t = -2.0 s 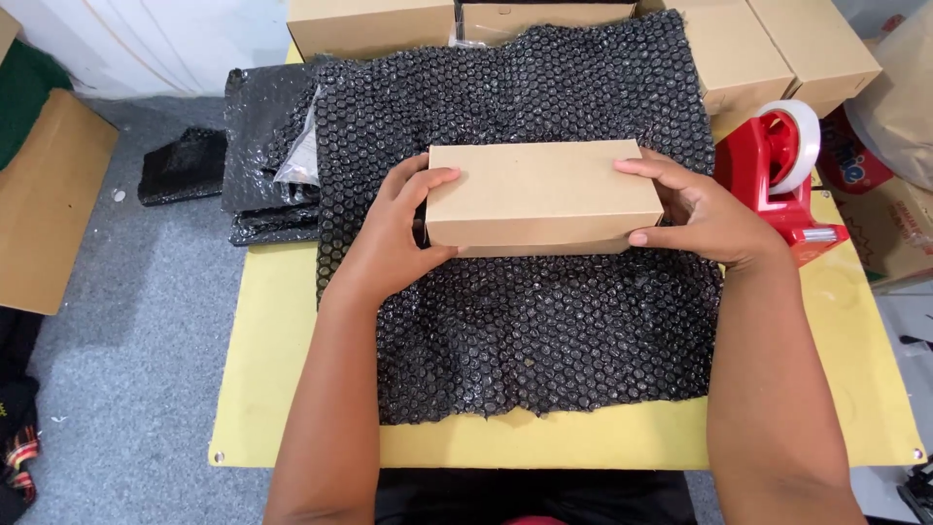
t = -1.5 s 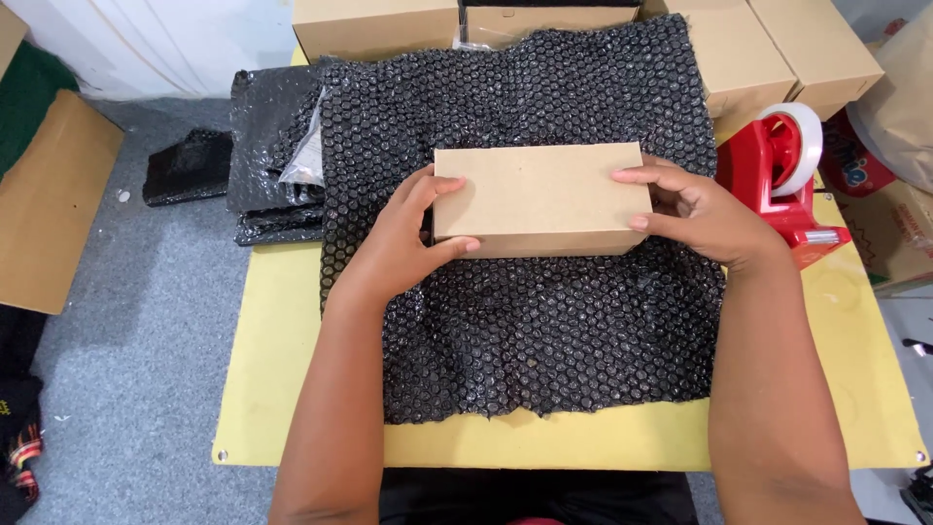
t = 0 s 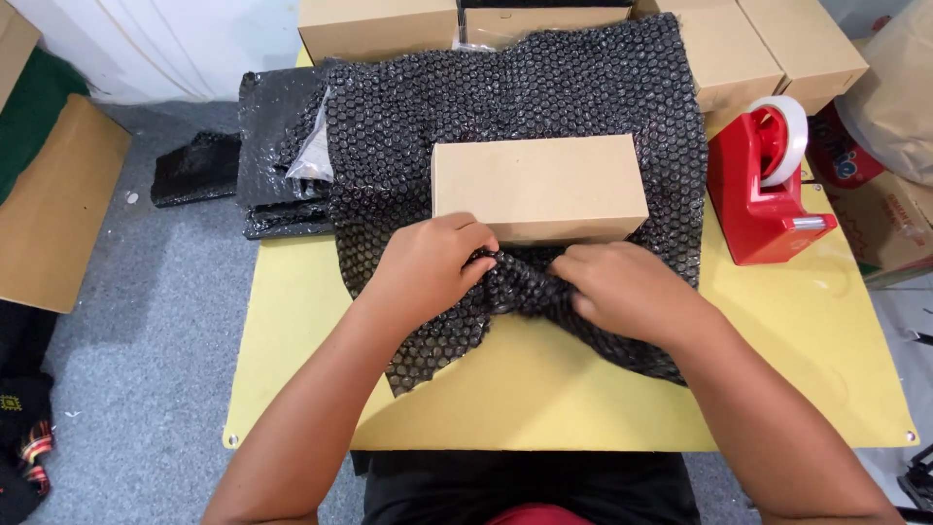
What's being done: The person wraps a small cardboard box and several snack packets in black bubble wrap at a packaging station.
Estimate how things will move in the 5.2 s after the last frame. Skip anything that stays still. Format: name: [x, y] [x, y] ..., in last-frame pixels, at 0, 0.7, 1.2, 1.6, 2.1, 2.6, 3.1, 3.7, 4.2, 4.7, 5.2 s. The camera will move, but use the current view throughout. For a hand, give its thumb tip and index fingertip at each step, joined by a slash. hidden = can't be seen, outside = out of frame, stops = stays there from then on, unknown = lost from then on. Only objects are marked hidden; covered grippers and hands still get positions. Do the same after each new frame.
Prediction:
small brown cardboard box: [538, 187] [538, 187] [538, 187] [538, 187] [538, 187] [538, 187] [538, 187] [538, 187] [538, 187] [538, 187] [507, 168]
black bubble wrap sheet: [519, 265] [529, 228] [522, 239] [518, 209] [518, 193] [513, 201] [513, 184] [515, 189] [524, 183] [519, 186] [510, 202]
left hand: [488, 260]/[487, 250] [514, 204]/[512, 198] [445, 258]/[459, 215] [368, 203]/[374, 208] [355, 179]/[341, 159] [342, 224]/[336, 211] [319, 181]/[317, 194] [417, 192]/[416, 204] [523, 247]/[523, 193] [531, 239]/[524, 191] [530, 272]/[521, 236]
right hand: [576, 296]/[560, 275] [566, 250]/[594, 229] [659, 213]/[649, 198] [692, 187]/[687, 181] [725, 155]/[731, 145] [743, 164]/[737, 161] [748, 145]/[760, 146] [720, 144]/[730, 131] [568, 230]/[566, 190] [582, 139]/[578, 129] [548, 170]/[537, 162]

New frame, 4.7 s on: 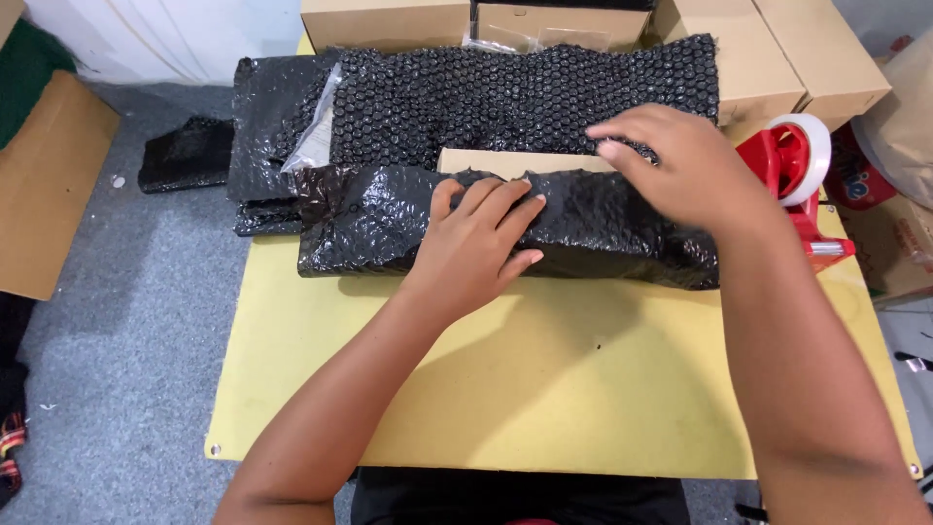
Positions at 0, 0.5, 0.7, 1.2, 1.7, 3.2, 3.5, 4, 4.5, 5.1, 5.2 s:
small brown cardboard box: [536, 163] [523, 179] [521, 189] [535, 205] [545, 206] [552, 192] [563, 201] [464, 191] hidden hidden hidden
black bubble wrap sheet: [532, 197] [524, 216] [524, 223] [532, 238] [541, 242] [526, 154] [538, 150] [542, 198] [542, 207] [523, 219] [527, 220]
left hand: [542, 253]/[537, 201] [542, 291]/[532, 252] [537, 289]/[526, 242] [534, 293]/[524, 243] [507, 258]/[520, 228] [547, 259]/[557, 217] [571, 284]/[562, 221] [571, 267]/[556, 218] [488, 220]/[472, 185] [362, 246]/[370, 249] [323, 267]/[330, 246]
right hand: [603, 150]/[597, 139] [563, 179]/[549, 170] [559, 190]/[546, 177] [581, 187]/[572, 175] [587, 236]/[566, 192] [591, 82]/[602, 46] [634, 71]/[651, 45] [658, 251]/[645, 242] [617, 272]/[591, 236] [614, 268]/[614, 257] [614, 270]/[615, 258]

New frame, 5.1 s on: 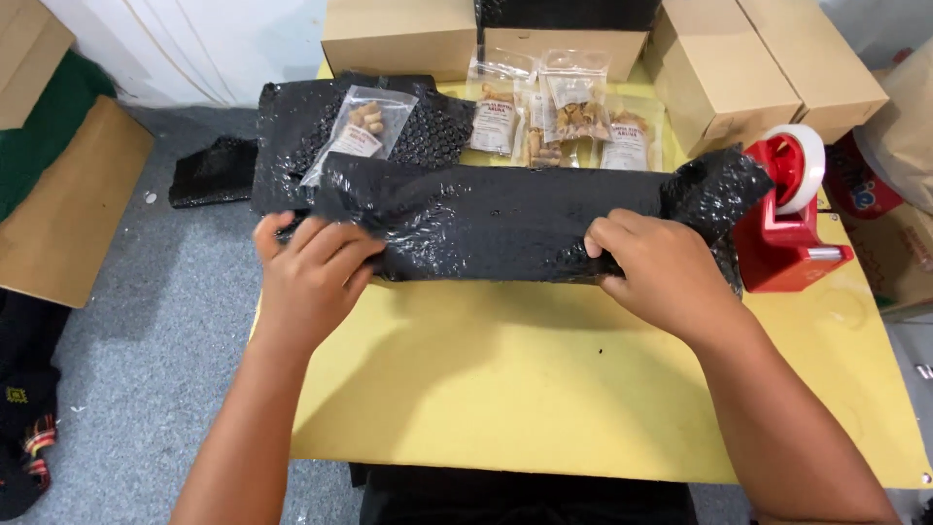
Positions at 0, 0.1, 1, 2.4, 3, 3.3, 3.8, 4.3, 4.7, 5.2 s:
left hand: [369, 249]/[375, 251] [333, 269]/[339, 249] [583, 207]/[581, 207] [609, 269]/[611, 233] [600, 264]/[605, 231] [588, 242]/[600, 219] [572, 254]/[579, 241] [522, 252]/[541, 242] [514, 263]/[537, 257] [517, 262]/[540, 260]
right hand: [607, 270]/[605, 259] [607, 271]/[606, 259] [708, 201]/[688, 206] [690, 205]/[703, 177] [770, 202]/[775, 196] [601, 308]/[591, 294] [558, 275]/[573, 283] [555, 258]/[569, 272] [574, 288]/[589, 293] [661, 270]/[667, 242]

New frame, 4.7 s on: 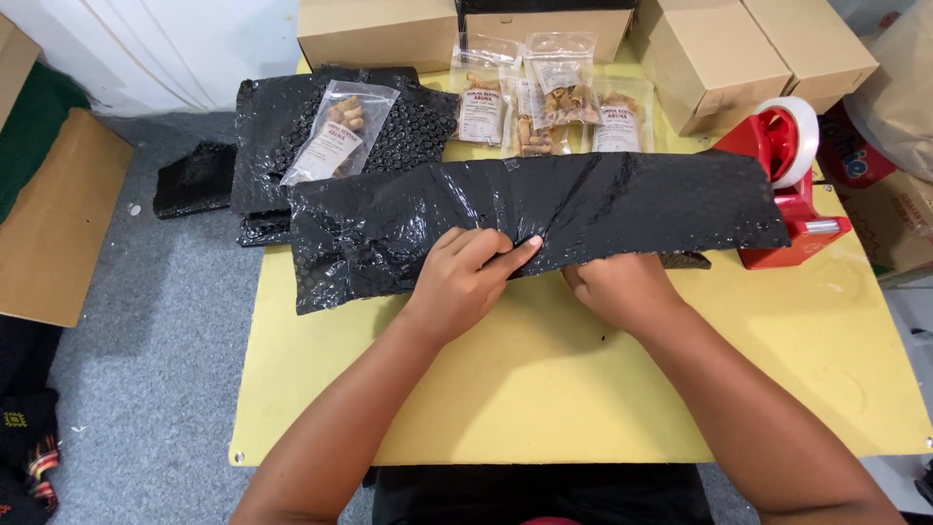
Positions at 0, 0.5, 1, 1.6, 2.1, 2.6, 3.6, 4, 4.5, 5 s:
black bubble wrap sheet: [525, 214] [529, 215] [528, 217] [529, 216] [523, 217] [532, 214] [513, 212] [506, 209] [517, 209] [528, 208]
left hand: [511, 254]/[534, 247] [514, 253]/[537, 250] [506, 251]/[538, 249] [499, 261]/[518, 264] [536, 294]/[516, 245] [488, 222]/[483, 203] [396, 221]/[383, 187] [347, 205]/[364, 201] [400, 268]/[363, 193] [525, 245]/[527, 233]
right hand: [572, 274]/[587, 279] [659, 252]/[665, 223] [658, 236]/[627, 227] [617, 240]/[620, 236] [579, 251]/[575, 219] [581, 220]/[577, 192] [622, 195]/[646, 184] [619, 219]/[642, 198] [653, 214]/[655, 209] [663, 236]/[660, 214]

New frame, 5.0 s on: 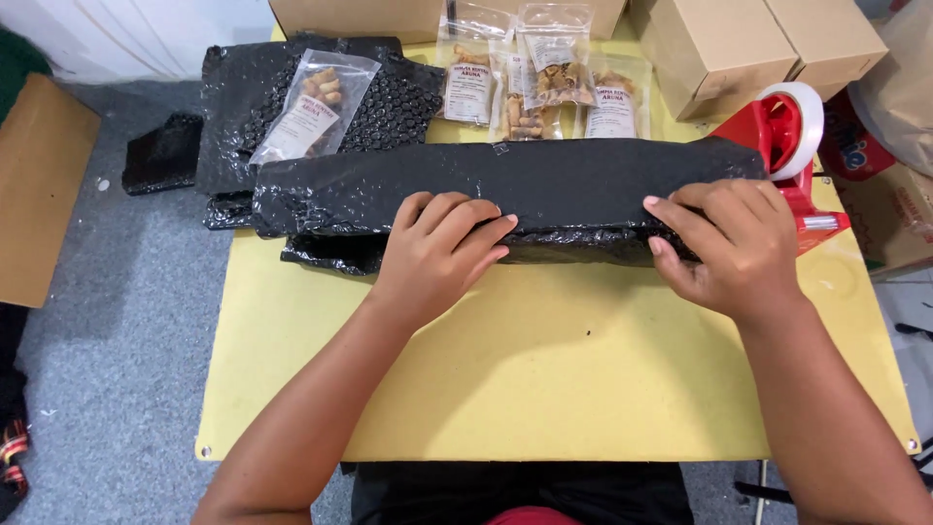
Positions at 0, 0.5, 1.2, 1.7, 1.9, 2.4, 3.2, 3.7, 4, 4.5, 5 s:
black bubble wrap sheet: [510, 197] [506, 188] [510, 187] [505, 187] stops
left hand: [507, 236]/[509, 224] [512, 237]/[504, 219] [518, 231]/[509, 217] [514, 223]/[511, 221] [517, 228]/[514, 226] [518, 228]/[512, 223] [512, 237]/[491, 239] [512, 233]/[483, 245] [517, 238]/[497, 237] [523, 231]/[517, 226] [520, 228]/[508, 232]
right hand: [654, 231]/[652, 207] [549, 228]/[546, 214] [529, 244]/[536, 232] [527, 232]/[546, 232] [530, 228]/[551, 231] [554, 224]/[556, 217] [555, 220]/[561, 219] [555, 226]/[548, 211] [553, 224]/[553, 218] [556, 218]/[556, 214] [619, 200]/[612, 196]

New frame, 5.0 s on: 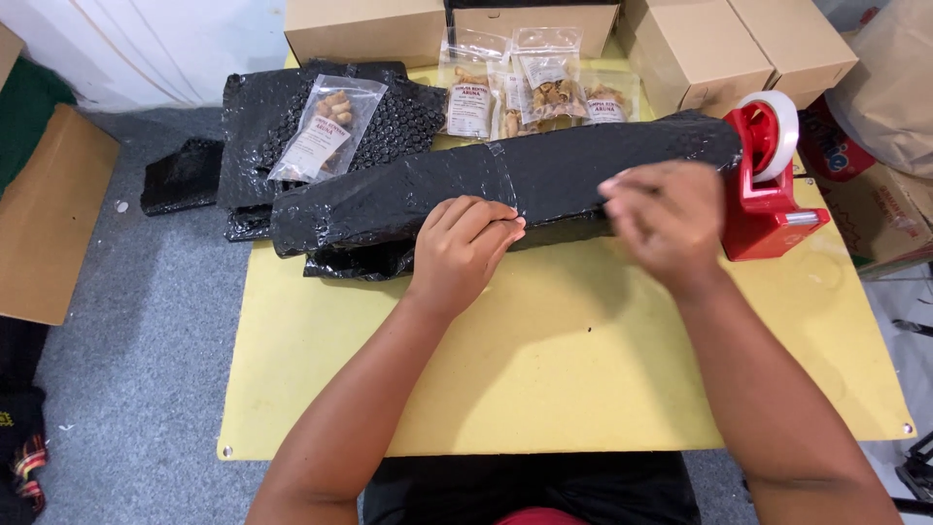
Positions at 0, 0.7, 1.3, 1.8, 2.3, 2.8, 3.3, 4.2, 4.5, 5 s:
strip of clear tape: hidden [789, 187] [801, 194] [810, 201] [809, 217] [810, 235] [713, 271] [521, 231] [514, 243] [510, 234]
left hand: [522, 225]/[511, 229] [520, 221]/[514, 233] [523, 220]/[517, 232] [521, 221]/[516, 234] [520, 221]/[514, 236] [520, 221]/[514, 235] [518, 221]/[513, 236] [512, 233]/[509, 233] [505, 230]/[507, 232] [500, 228]/[510, 230]
right hand: [611, 197]/[605, 194] [809, 196]/[785, 206] [814, 195]/[809, 198] [838, 203]/[831, 211] [832, 224]/[822, 228] [820, 242]/[808, 245] [723, 274]/[727, 287] [653, 216]/[540, 233] [580, 254]/[520, 270] [542, 251]/[514, 250]

